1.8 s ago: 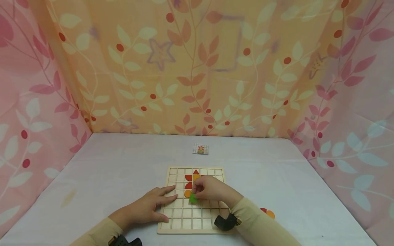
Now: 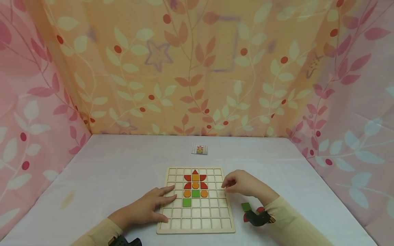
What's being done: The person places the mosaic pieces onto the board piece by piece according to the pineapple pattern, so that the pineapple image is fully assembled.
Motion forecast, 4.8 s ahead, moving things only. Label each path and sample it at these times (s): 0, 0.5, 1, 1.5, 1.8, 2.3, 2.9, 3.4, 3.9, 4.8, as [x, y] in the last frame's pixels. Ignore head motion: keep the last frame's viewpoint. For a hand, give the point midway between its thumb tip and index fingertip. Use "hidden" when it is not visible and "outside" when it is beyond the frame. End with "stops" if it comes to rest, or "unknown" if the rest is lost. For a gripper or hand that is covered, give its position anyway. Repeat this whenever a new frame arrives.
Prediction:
orange circle tile: [269, 213] [269, 213] [269, 213] [268, 211] [256, 196] [218, 192] [198, 198] [196, 202] stops
right hand: [223, 191] [252, 200] [268, 213] [267, 211] [253, 196] [217, 192] [197, 198] [195, 202] [195, 203] [237, 196]

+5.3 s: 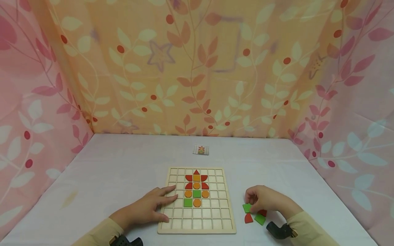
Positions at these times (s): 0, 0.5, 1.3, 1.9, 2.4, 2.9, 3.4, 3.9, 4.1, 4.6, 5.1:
green square tile: [247, 208] [247, 206] [212, 196] [206, 202] stops
red quarter-circle tile: [249, 219] [249, 219] [249, 219] [249, 219] [249, 219] [249, 219] [249, 219] [249, 219] [248, 219] [249, 219] [240, 207]
right hand: [248, 210] [248, 207] [212, 195] [206, 202] [206, 203] [209, 202] [236, 200] [250, 219] [250, 221] [250, 221] [239, 210]

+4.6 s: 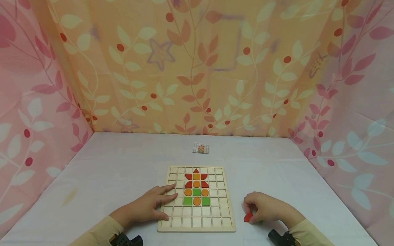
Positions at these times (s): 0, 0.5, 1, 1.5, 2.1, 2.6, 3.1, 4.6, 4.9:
red quarter-circle tile: [248, 217] [239, 205] [209, 203] [190, 208] [187, 210] stops
right hand: [249, 220] [238, 209] [208, 205] [190, 208] [187, 211] [186, 212] [192, 209] [260, 215] [260, 218]

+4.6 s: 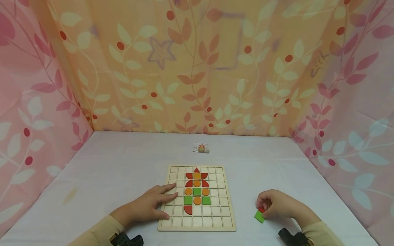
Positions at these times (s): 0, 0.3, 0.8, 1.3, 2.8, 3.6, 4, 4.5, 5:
green square tile: [260, 217] [260, 217] [248, 205] [217, 198] [198, 210] stops
right hand: [261, 215] [261, 218] [248, 206] [217, 199] [198, 209] [249, 201] [263, 212] [266, 214] [259, 207]

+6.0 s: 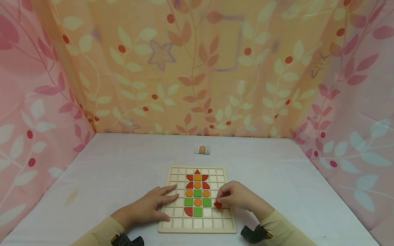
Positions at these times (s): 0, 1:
red quarter-circle tile: [218, 205] [207, 211]
right hand: [216, 203] [206, 211]

